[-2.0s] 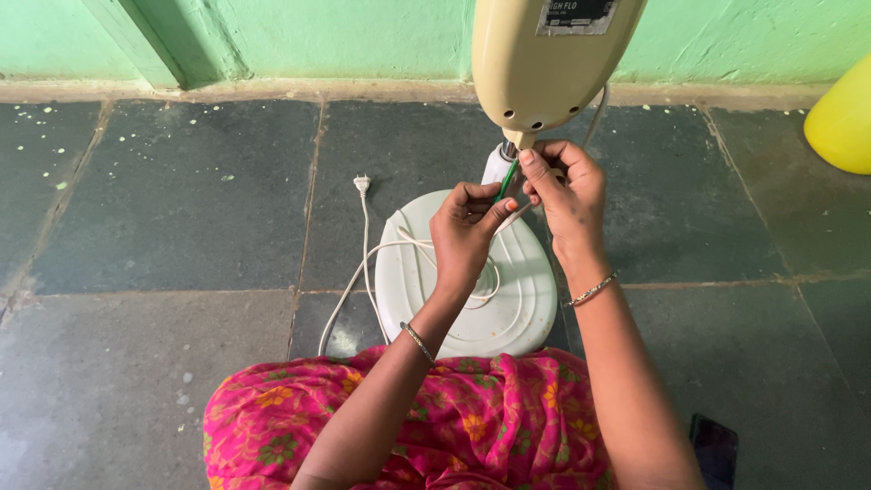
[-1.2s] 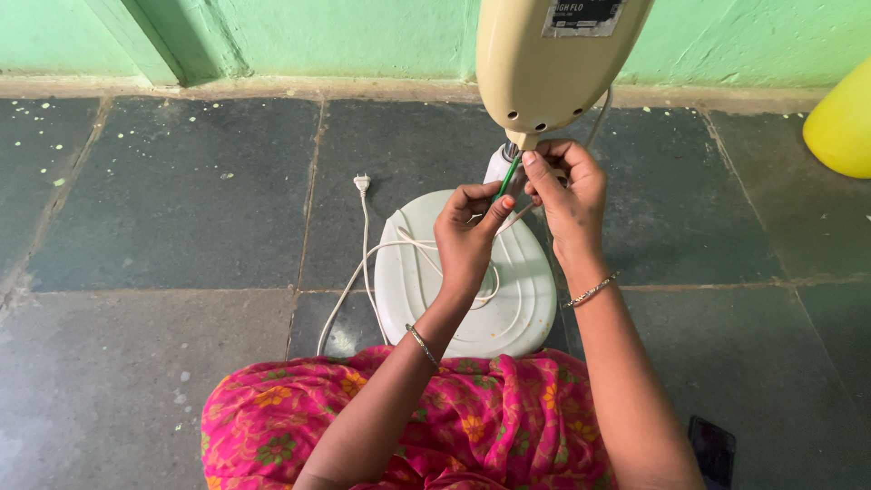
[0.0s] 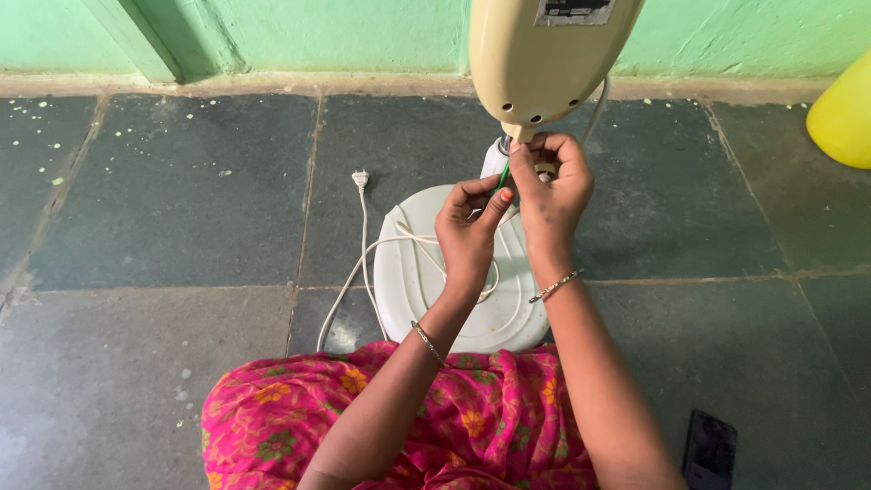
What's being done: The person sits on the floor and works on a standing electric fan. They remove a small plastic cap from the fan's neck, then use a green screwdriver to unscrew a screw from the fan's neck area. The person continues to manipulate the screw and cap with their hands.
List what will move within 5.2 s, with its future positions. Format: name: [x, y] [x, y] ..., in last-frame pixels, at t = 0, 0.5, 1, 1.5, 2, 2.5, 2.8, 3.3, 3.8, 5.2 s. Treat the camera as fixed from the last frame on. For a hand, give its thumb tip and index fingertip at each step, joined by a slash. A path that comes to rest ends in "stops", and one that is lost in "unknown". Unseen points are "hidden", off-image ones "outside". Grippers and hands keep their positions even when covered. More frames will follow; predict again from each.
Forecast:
green screwdriver: [502, 180] [500, 186] [498, 189] [501, 194] hidden hidden hidden [491, 225] [444, 170] [479, 142]
left hand: [508, 191]/[498, 181] [504, 193]/[496, 183] [503, 194]/[495, 183] [506, 196]/[501, 187] [508, 196]/[505, 187] [509, 198]/[504, 188] [511, 198]/[507, 190] [511, 203]/[506, 196] [465, 164]/[464, 148] [518, 152]/[492, 101]
right hand: [517, 144]/[525, 149] [515, 147]/[522, 153] [513, 147]/[527, 147] [516, 150]/[528, 150] [511, 146]/[528, 155] [515, 153]/[528, 160] [520, 152]/[532, 160] [523, 155]/[534, 161] [521, 159]/[531, 165] [532, 151]/[537, 150]

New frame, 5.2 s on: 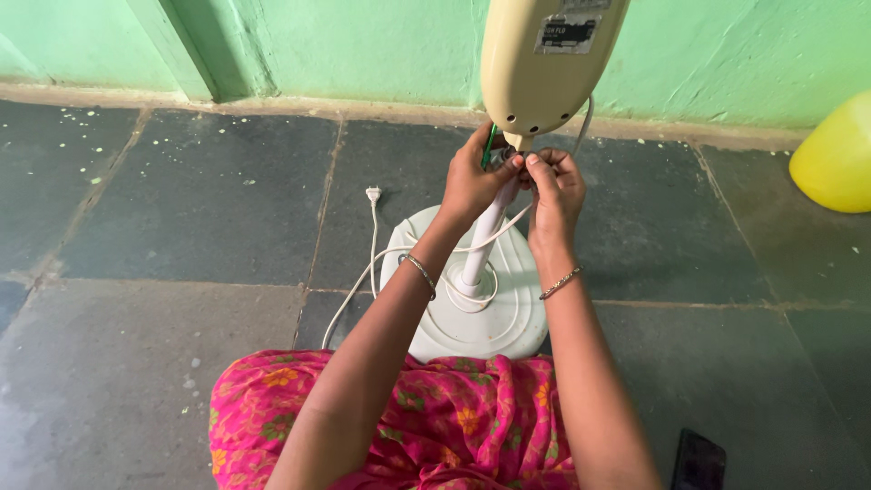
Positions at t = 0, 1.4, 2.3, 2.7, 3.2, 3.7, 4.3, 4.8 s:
green screwdriver: [487, 152] [468, 208] [486, 210] [490, 213] [479, 215] [469, 229] [460, 245] [515, 218]
small beige plastic cap: hidden [530, 242] [554, 247] [559, 248] [548, 257] [530, 257] [514, 265] hidden
small metal screw: hidden hidden hidden [528, 221] [519, 232] [505, 232] [488, 236] [535, 220]
left hand: [521, 161]/[500, 119] [491, 208]/[496, 210] [510, 213]/[513, 218] [509, 217]/[515, 227] [485, 216]/[506, 225] [462, 228]/[488, 219] [455, 241]/[477, 231] [514, 228]/[518, 208]
right hand: [533, 158]/[537, 158] [537, 239]/[540, 213] [523, 225]/[528, 207] [525, 227]/[532, 213] [517, 237]/[523, 226] [499, 238]/[505, 226] [485, 243]/[489, 230] [534, 229]/[539, 219]

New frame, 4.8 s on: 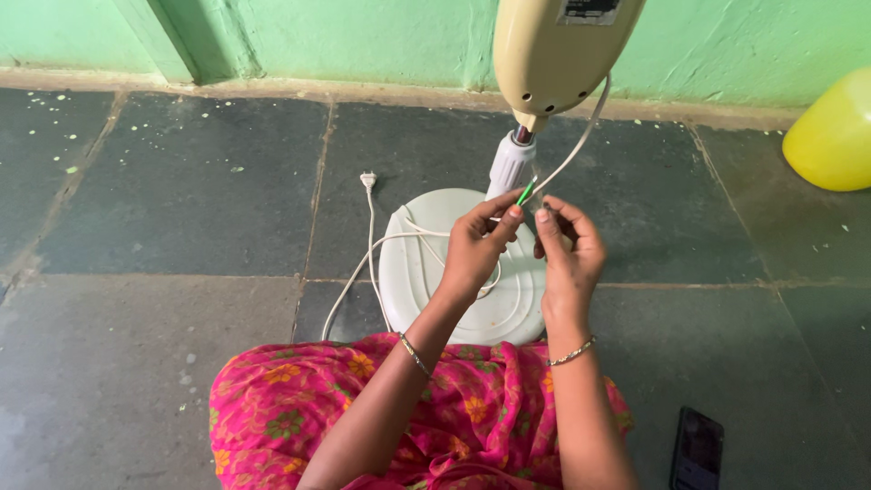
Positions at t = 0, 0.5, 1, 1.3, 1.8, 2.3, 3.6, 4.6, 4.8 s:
green screwdriver: [520, 203] [510, 230] [508, 228] [512, 227] [513, 225] [513, 225] [514, 220] [501, 197] [492, 223]
left hand: [519, 213]/[523, 193] [516, 237]/[523, 213] [514, 236]/[519, 214] [511, 233]/[518, 215] [510, 233]/[519, 216] [509, 235]/[518, 217] [507, 228]/[520, 215] [500, 205]/[507, 193] [488, 231]/[497, 222]
right hand: [541, 214]/[545, 203] [553, 213]/[554, 201] [550, 209]/[547, 201] [548, 209]/[547, 199] [543, 208]/[545, 194] [540, 210]/[543, 194] [550, 217]/[552, 182] [534, 235]/[535, 224] [565, 252]/[565, 241]

